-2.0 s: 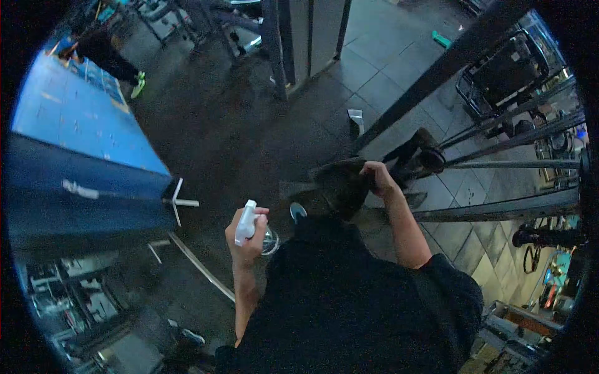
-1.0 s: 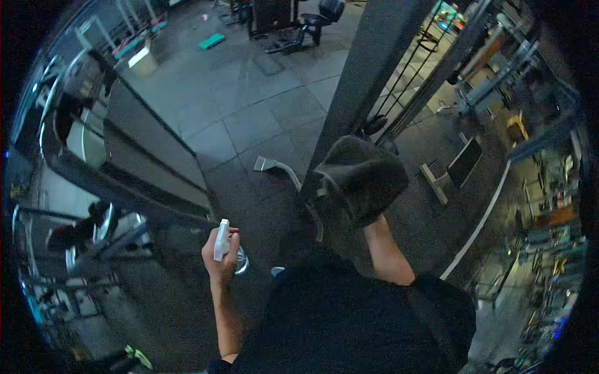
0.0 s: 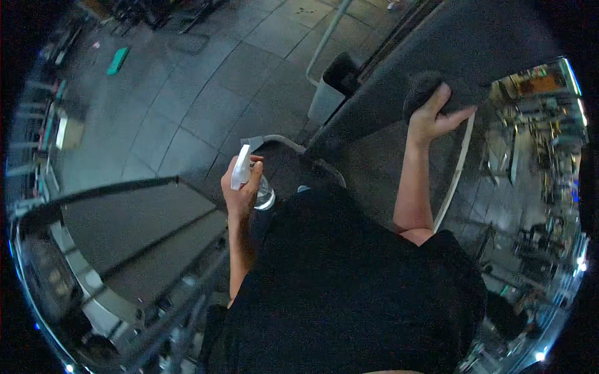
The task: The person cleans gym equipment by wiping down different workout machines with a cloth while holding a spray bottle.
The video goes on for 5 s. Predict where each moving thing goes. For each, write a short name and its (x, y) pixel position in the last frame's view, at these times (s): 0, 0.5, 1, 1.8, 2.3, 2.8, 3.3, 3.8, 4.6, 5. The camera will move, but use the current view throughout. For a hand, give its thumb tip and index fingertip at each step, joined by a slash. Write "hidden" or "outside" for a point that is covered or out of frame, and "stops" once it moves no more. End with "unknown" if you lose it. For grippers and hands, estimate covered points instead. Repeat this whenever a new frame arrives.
clear spray bottle with white trigger: (252, 181) (278, 114) (342, 58) (276, 84) (245, 100) (244, 113) (243, 126) (247, 159) (236, 143) (258, 138)
dark gray cleaning cloth: (432, 95) (404, 126) (403, 115) (410, 104) (415, 94) (409, 73) (405, 59) (366, 79) (389, 61) (337, 111)
left hand: (260, 162)/(258, 160) (297, 109)/(296, 103) (372, 59)/(367, 55) unknown
right hand: (442, 91)/(472, 91) (415, 120)/(432, 132) (405, 107)/(432, 125) unknown

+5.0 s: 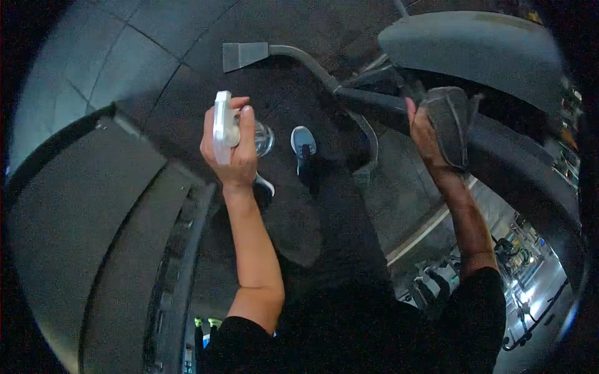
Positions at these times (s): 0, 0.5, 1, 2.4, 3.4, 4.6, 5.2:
clear spray bottle with white trigger: (240, 133) (281, 80) (291, 88) (254, 89) (236, 94) (235, 84) (196, 364)
dark gray cleaning cloth: (449, 123) (354, 92) (321, 71) (286, 47) (263, 47) (284, 52) (430, 57)
left hand: (245, 111)/(243, 103) (289, 74)/(284, 73) (296, 82)/(291, 82) (257, 78)/(253, 78) (235, 82)/(231, 82) (239, 78)/(233, 78) (191, 366)/(182, 358)
right hand: (408, 101)/(424, 110) (331, 85)/(334, 88) (312, 68)/(325, 59) (287, 53)/(286, 38) (241, 67)/(245, 43) (274, 60)/(263, 49) (425, 89)/(405, 38)

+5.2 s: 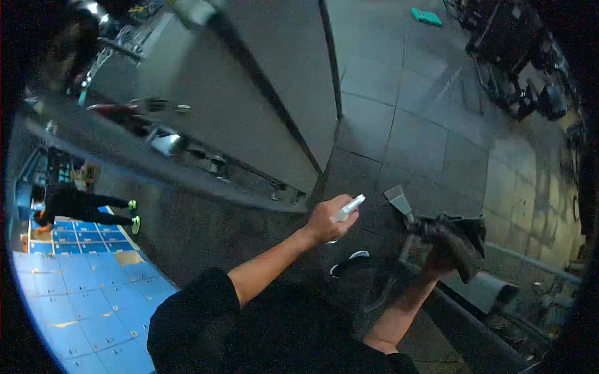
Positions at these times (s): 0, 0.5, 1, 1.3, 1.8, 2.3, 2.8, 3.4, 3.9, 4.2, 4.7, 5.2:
clear spray bottle with white trigger: (341, 217) (234, 270) (101, 245) (109, 249) (105, 223) (108, 208) (116, 212) (54, 196) (64, 198) (135, 243) (120, 221) (123, 227)
dark gray cleaning cloth: (457, 241) (435, 286) (275, 306) (277, 309) (252, 293) (199, 305) (226, 308) (226, 298) (204, 303) (111, 159) hidden (58, 110)
left hand: (357, 215)/(355, 209) (252, 267)/(252, 259) (96, 231)/(97, 223) (101, 235)/(104, 229) (101, 214)/(103, 209) (103, 202)/(107, 194) (110, 203)/(114, 195) (40, 184)/(50, 180) (51, 185)/(59, 176) (136, 235)/(138, 225) (121, 209)/(123, 208) (126, 216)/(128, 214)
right hand: (451, 245)/(456, 236) (466, 295)/(476, 269) (303, 308)/(307, 282) (282, 311)/(282, 283) (265, 314)/(274, 292) (206, 324)/(213, 312) (238, 336)/(246, 323) (251, 323)/(252, 304) (228, 331)/(221, 297) (107, 164)/(110, 144) unknown

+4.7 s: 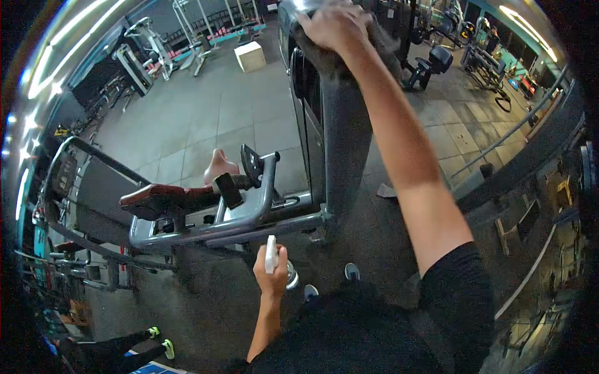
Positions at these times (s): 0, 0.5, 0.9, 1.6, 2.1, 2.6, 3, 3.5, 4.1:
clear spray bottle with white trigger: (280, 265) (277, 276) (271, 276) (279, 271) (273, 279) (276, 275) (278, 272) (275, 274) (293, 276)
dark gray cleaning cloth: (339, 49) (358, 107) (361, 136) (374, 84) (355, 173) (355, 172) (356, 172) (346, 115) (349, 154)
left hand: (282, 248)/(280, 249) (280, 260)/(278, 259) (276, 260)/(273, 260) (284, 257)/(282, 256) (279, 265)/(277, 262) unknown
right hand: (302, 15)/(338, 2) (337, 106)/(376, 87) (352, 132)/(375, 119) (354, 71)/(376, 59) (368, 157)/(372, 151) unknown

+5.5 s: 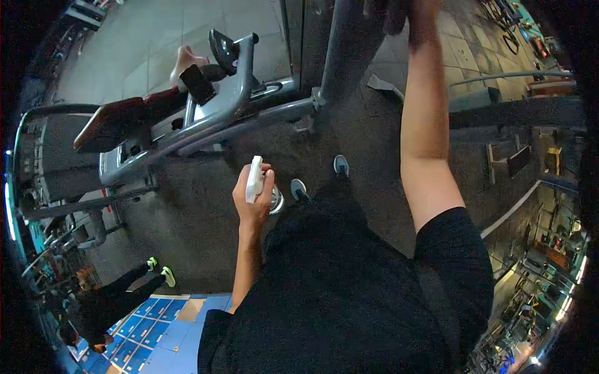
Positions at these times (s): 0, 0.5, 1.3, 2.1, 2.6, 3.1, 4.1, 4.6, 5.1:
clear spray bottle with white trigger: (264, 190) (292, 183) (314, 189) (325, 181) (330, 177) (318, 166) (329, 124) (311, 164) (302, 178)
dark gray cleaning cloth: (387, 13) (350, 93) (354, 58) (356, 57) (358, 56) (344, 86) (340, 113) (341, 103) (348, 89)
left hand: (269, 172)/(267, 169) (301, 171)/(297, 168) (321, 172)/(317, 168) unknown
right hand: outside (359, 77)/(358, 68) (362, 37)/(370, 27) unknown

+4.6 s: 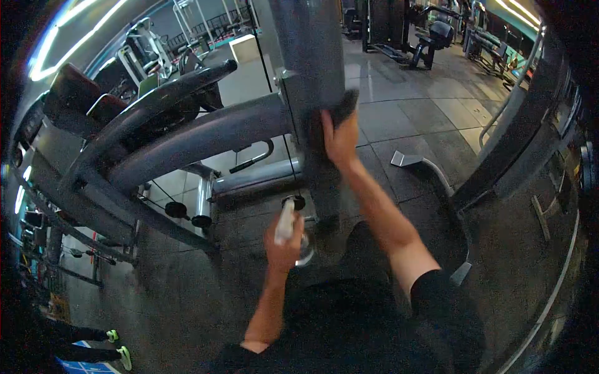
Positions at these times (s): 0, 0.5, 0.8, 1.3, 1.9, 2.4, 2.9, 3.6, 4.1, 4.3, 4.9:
clear spray bottle with white trigger: (293, 235) (285, 271) (294, 274) (287, 293) (281, 265) (276, 266) (272, 268) (282, 261) (289, 255) (294, 255) (295, 253)
dark gray cleaning cloth: (337, 112) (331, 55) (344, 137) (328, 60) (317, 52) (327, 60) (335, 68) (338, 140) (338, 172) (338, 182) (330, 122)
left hand: (300, 219)/(295, 214) (287, 256)/(285, 256) (298, 260)/(295, 257) (291, 278)/(288, 276) (284, 251)/(279, 244) unknown
right hand: (321, 112)/(345, 97) outside (329, 140)/(344, 126) (300, 69)/(341, 45) (281, 68)/(349, 28) unknown

